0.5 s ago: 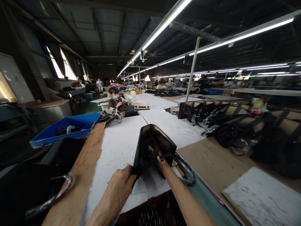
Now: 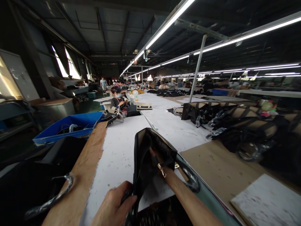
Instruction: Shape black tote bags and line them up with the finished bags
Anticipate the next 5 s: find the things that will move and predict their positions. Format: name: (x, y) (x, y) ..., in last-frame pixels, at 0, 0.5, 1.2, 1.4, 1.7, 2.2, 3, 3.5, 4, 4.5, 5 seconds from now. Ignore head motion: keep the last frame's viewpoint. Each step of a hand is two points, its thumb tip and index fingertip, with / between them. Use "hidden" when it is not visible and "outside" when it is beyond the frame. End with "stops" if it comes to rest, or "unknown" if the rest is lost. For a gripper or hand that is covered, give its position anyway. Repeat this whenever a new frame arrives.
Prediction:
black tote bag with plastic-wrapped handles: (153, 160) (150, 165) (151, 166) (159, 171) (165, 180) (170, 182) (168, 181) stops
left hand: (134, 193)/(133, 202) (134, 208)/(124, 181) (152, 169)/(152, 171) (144, 165)/(145, 164) (153, 165)/(151, 164) (172, 156)/(183, 151) (170, 159)/(171, 153) (159, 151)/(159, 152) (160, 151)/(159, 151) (159, 144)/(160, 145) (157, 143)/(158, 144)

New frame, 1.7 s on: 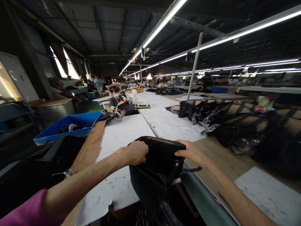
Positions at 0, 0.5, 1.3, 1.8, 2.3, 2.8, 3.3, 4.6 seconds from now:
left hand: (144, 160)/(142, 159) (161, 151)/(171, 145) (160, 154)/(161, 148) (150, 147)/(151, 148) (152, 147)/(151, 146) (151, 140)/(151, 141) (148, 139)/(149, 140) (150, 142)/(148, 132)
right hand: (177, 154)/(172, 147) (177, 156)/(172, 149) (177, 156)/(173, 150) (174, 155)/(171, 147) (175, 153)/(175, 142) (175, 146)/(174, 144) (176, 145)/(174, 145) (158, 139)/(158, 140)

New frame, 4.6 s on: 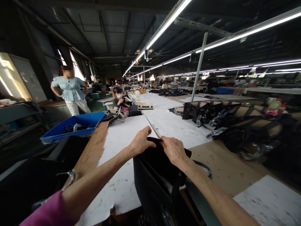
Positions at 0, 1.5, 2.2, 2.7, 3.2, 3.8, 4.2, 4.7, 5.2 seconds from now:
black tote bag with plastic-wrapped handles: (159, 178) (156, 176) (155, 179) (174, 165) (161, 171) (150, 171) (151, 169) stops
left hand: (154, 145)/(152, 135) (143, 143)/(148, 132) (139, 143)/(145, 131) (135, 152)/(131, 137) (139, 161)/(138, 144) (140, 161)/(138, 144) (138, 156)/(136, 146) (134, 151)/(132, 144) (133, 149)/(133, 144)
right hand: (162, 142)/(162, 143) (150, 140)/(148, 140) (144, 146)/(142, 144) (173, 137)/(175, 139) (178, 147)/(175, 142) (153, 145)/(150, 143) (153, 142)/(154, 146) (153, 140)/(154, 141) (153, 140)/(155, 142)

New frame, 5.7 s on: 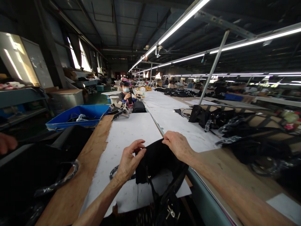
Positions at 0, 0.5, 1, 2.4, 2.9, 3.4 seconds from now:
black tote bag with plastic-wrapped handles: (162, 172) (162, 173) (171, 173) (170, 174) (169, 173) (166, 171)
left hand: (145, 150)/(145, 143) (157, 150)/(155, 136) (159, 147)/(164, 136) (161, 147)/(166, 138) (164, 143)/(170, 136) (163, 142)/(169, 136)
right hand: (165, 141)/(166, 143) (165, 140)/(167, 142) (170, 147)/(169, 134) (171, 143)/(172, 146) (173, 152)/(171, 142) (178, 145)/(180, 149)

